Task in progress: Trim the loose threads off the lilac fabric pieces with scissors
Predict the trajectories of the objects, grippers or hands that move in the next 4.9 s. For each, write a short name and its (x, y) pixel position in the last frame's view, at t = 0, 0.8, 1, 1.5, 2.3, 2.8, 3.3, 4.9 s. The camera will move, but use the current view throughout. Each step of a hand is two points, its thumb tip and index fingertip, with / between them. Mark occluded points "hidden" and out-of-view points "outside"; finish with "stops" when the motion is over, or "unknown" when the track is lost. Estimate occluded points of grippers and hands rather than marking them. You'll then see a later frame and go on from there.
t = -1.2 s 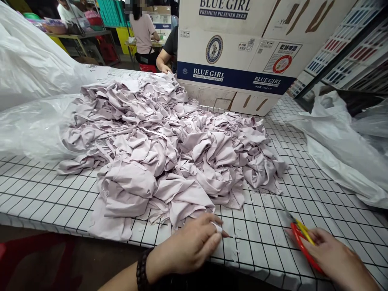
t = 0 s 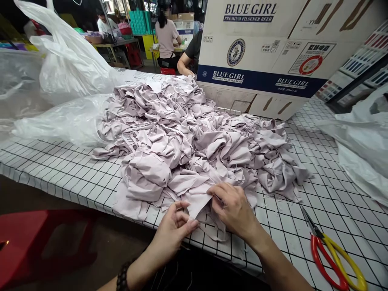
red and yellow handled scissors: (324, 242) (324, 242) (324, 242) (324, 244) (244, 223) (233, 220) (234, 223) hidden
left hand: (197, 219)/(188, 208) (198, 212)/(201, 229) (199, 205)/(202, 220) (216, 209)/(213, 226) (213, 205)/(214, 220) (211, 209)/(211, 221) (212, 207)/(217, 223) (210, 206)/(214, 222)
right hand: (215, 196)/(206, 194) (203, 206)/(193, 199) (197, 204)/(192, 195) (319, 241)/(327, 247) (236, 242)/(244, 221) (223, 236)/(232, 218) (226, 236)/(243, 225) unknown

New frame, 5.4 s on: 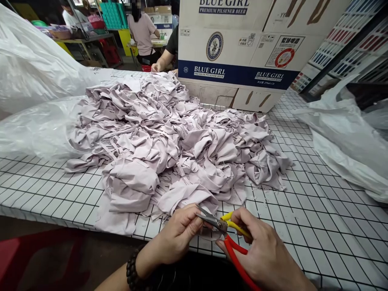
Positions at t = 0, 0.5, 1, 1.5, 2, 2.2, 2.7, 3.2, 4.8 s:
lilac fabric piece: (188, 199) (188, 200) (187, 199) (187, 199) (187, 199) (187, 199) (187, 199) (188, 201) (119, 21)
right hand: (223, 236)/(237, 233) (222, 234)/(238, 233) (223, 236)/(237, 234) (220, 233)/(238, 234) (220, 232)/(236, 235) (218, 233)/(236, 236) (220, 233)/(237, 236) (228, 228)/(246, 232) (124, 7)/(123, 35)

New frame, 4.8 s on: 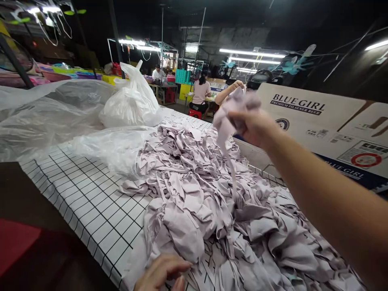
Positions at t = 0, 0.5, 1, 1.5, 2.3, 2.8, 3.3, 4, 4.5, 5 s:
lilac fabric piece: (233, 115) (196, 159) hidden hidden hidden hidden hidden hidden hidden hidden
lilac fabric piece: hidden hidden (328, 268) (254, 288) (264, 287) outside outside outside outside outside
right hand: (241, 109)/(225, 118) (208, 153)/(210, 151) outside/(384, 277) outside outside outside outside outside unknown

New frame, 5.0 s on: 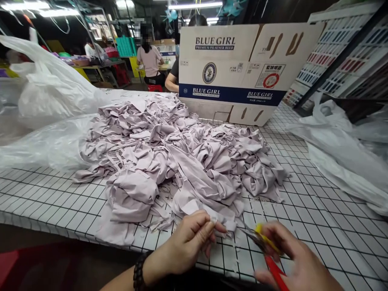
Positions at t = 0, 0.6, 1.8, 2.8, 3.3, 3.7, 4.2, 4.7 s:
red and yellow handled scissors: (268, 250) (238, 244) (237, 245) (305, 239) (290, 237) stops
lilac fabric piece: (200, 192) (200, 189) (200, 189) (201, 189) (188, 209) (179, 194) (191, 190) (186, 186)
left hand: (214, 224)/(224, 233) (211, 228)/(218, 243) (210, 228)/(216, 247) (203, 224)/(205, 241) (180, 251)/(172, 280) unknown
right hand: (249, 260)/(256, 237) (229, 257)/(242, 239) (228, 254)/(248, 247) (294, 234)/(320, 247) (185, 186)/(176, 186) (214, 186)/(223, 194) (208, 219)/(204, 207) (198, 232)/(199, 206)

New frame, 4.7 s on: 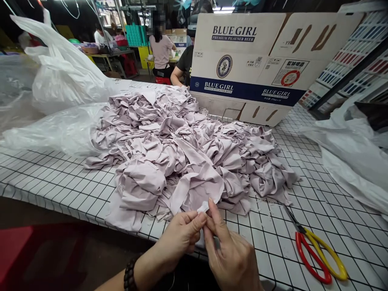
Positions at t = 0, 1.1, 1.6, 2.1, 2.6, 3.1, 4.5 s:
red and yellow handled scissors: (307, 239) (307, 239) (307, 240) (311, 252) (317, 259) (243, 240) (239, 242)
left hand: (208, 214)/(210, 230) (200, 213)/(206, 233) (213, 211)/(216, 227) (213, 210)/(220, 222) (215, 216)/(222, 229) (214, 221)/(218, 239) (212, 224)/(220, 241)
right hand: (208, 225)/(213, 200) (197, 212)/(188, 210) (308, 248)/(323, 253) (318, 261)/(328, 262) (308, 265)/(317, 263) (230, 252)/(243, 236) (231, 251)/(247, 245)

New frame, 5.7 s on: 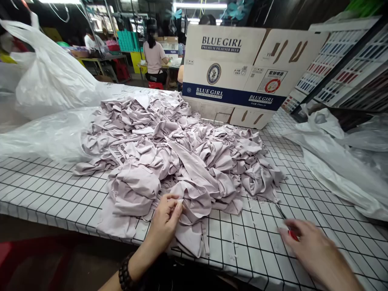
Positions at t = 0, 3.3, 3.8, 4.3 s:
heap of lilac fabric pieces: (145, 129) (152, 136) (150, 135) (146, 134)
left hand: (183, 204)/(186, 211) (138, 122)/(137, 124) unknown

